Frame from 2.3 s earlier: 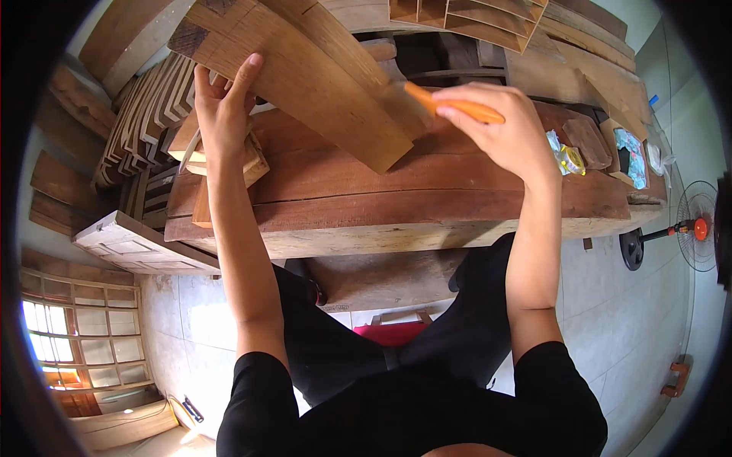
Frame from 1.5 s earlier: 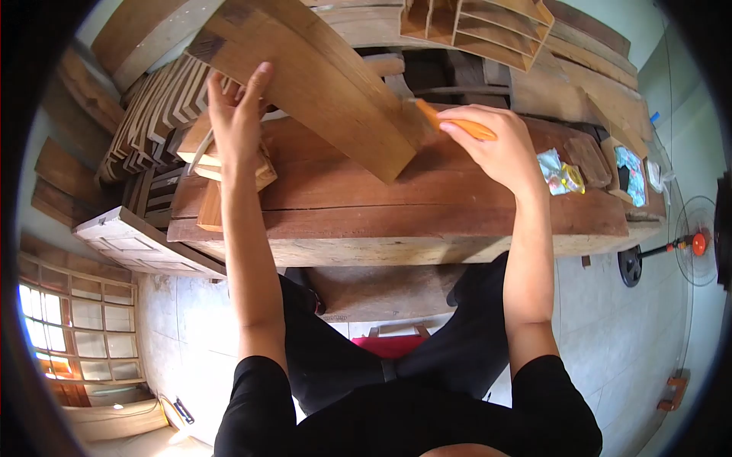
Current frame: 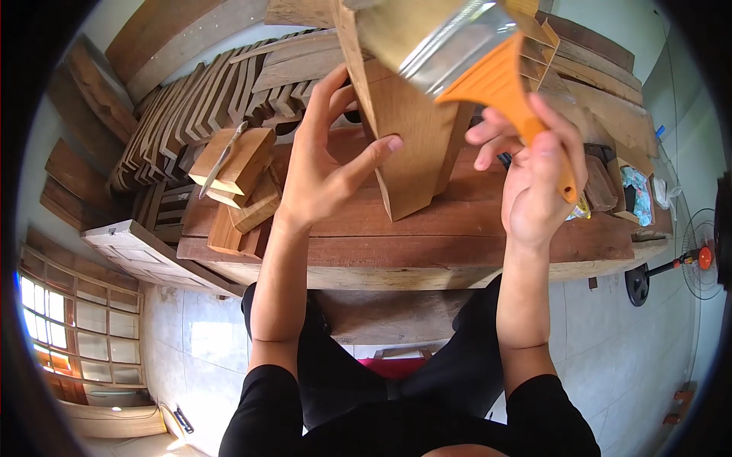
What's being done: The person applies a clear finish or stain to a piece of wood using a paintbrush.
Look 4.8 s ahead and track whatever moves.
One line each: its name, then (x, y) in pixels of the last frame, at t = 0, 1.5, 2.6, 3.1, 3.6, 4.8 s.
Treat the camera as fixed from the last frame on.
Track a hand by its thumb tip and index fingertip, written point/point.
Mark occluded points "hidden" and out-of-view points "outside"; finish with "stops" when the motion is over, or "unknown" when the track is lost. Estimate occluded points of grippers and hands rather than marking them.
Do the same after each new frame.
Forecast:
orange-handled paintbrush: (486, 78) (440, 116) (409, 139) (428, 109) (397, 123) (392, 161)
thick wooden plank with joints: (406, 103) (376, 97) (370, 100) (357, 101) (335, 103) (322, 110)
left hand: (400, 141)/(359, 67) (363, 139)/(323, 68) (346, 134)/(307, 72) (340, 133)/(301, 72) (330, 140)/(289, 76) (279, 102)/(264, 78)
right hand: (539, 131)/(518, 88) (503, 141)/(486, 107) (450, 159)/(438, 135) (468, 134)/(458, 110) (432, 157)/(423, 128) (424, 171)/(415, 153)

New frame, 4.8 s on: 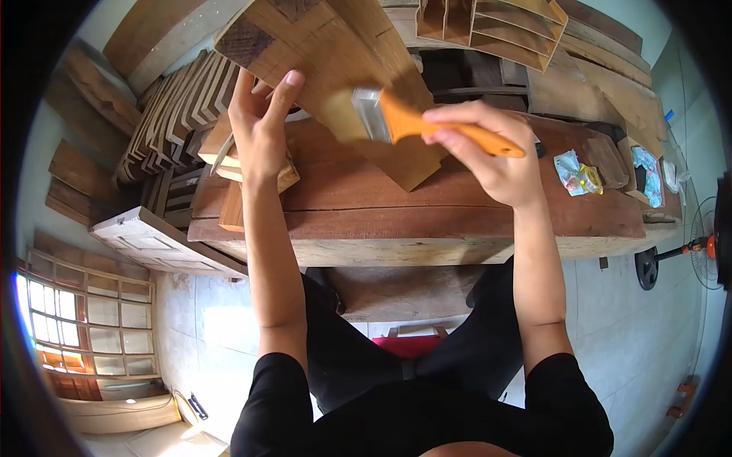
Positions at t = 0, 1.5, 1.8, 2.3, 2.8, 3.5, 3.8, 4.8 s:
orange-handled paintbrush: (412, 123) (418, 110) (428, 99) (396, 151) (436, 101) (442, 95) (435, 105) (455, 117)
left hand: (294, 69)/(276, 48) (303, 63)/(287, 51) (302, 62)/(289, 50) (294, 63)/(281, 54) (292, 64)/(280, 56) (281, 66)/(272, 62) (279, 63)/(269, 58) (277, 65)/(274, 63)
right hand: (445, 133)/(435, 116) (427, 152)/(415, 127) (444, 122)/(444, 103) (418, 163)/(412, 150) (451, 122)/(448, 107) (451, 119)/(447, 100) (451, 118)/(446, 106) (458, 156)/(454, 154)

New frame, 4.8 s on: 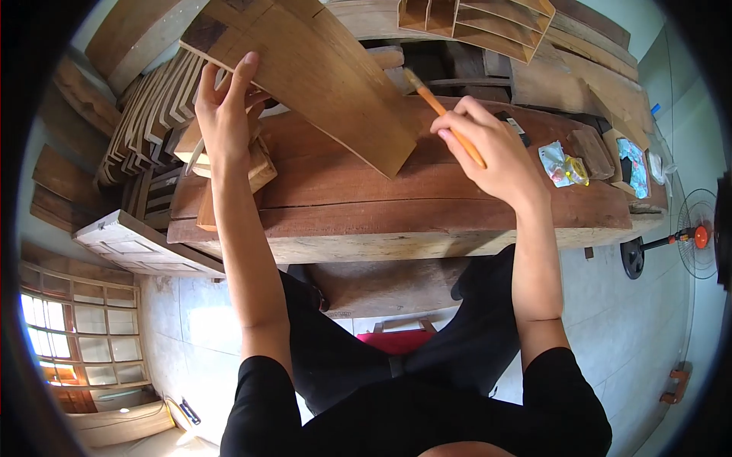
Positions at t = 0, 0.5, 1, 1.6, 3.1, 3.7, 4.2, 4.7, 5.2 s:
orange-handled paintbrush: (437, 107) (407, 201) (434, 147) (437, 136) (430, 59) (505, 28) (484, 74) (453, 75) (477, 43)
thick wooden plank with joints: (309, 73) (326, 77) (316, 93) (324, 95) (352, 67) (380, 61) (333, 69) (326, 69) (329, 59)
left hand: (251, 57)/(248, 55) (263, 51)/(253, 44) (257, 51)/(247, 39) (259, 49)/(248, 42) (307, 52)/(291, 22) (375, 81)/(330, 37) (299, 119)/(248, 32) (326, 93)/(272, 34) (339, 82)/(264, 26)
right hand: (441, 147)/(437, 145) (426, 210)/(423, 209) (444, 166)/(442, 160) (435, 148)/(441, 142) (468, 111)/(463, 89) (549, 119)/(549, 74) (551, 135)/(543, 102) (524, 149)/(531, 114) (536, 129)/(509, 77)

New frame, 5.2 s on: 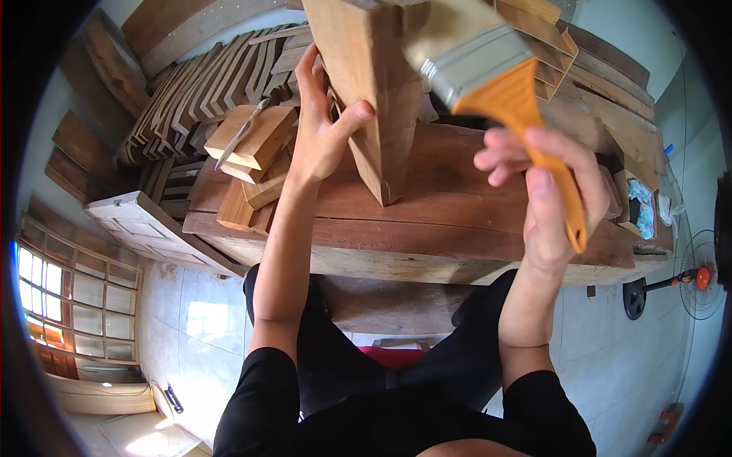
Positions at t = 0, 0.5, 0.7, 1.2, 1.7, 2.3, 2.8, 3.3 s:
orange-handled paintbrush: (503, 94) (486, 118) (511, 81) (500, 80) (472, 90) (480, 80) (433, 181) (484, 122)
thick wooden plank with joints: (372, 86) (361, 83) (361, 82) (360, 85) (351, 85) (353, 87) (350, 88) (366, 88)
left hand: (381, 109)/(313, 43) (376, 100)/(308, 51) (371, 97)/(304, 53) (366, 96)/(304, 52) (357, 90)/(298, 51) (357, 98)/(305, 51) (347, 94)/(300, 53) (372, 96)/(312, 52)
right hand: (543, 171)/(526, 125) (548, 167)/(527, 132) (552, 136)/(527, 106) (537, 129)/(514, 102) (509, 147)/(487, 122) (494, 169)/(498, 96) (448, 198)/(438, 180) (545, 147)/(510, 120)

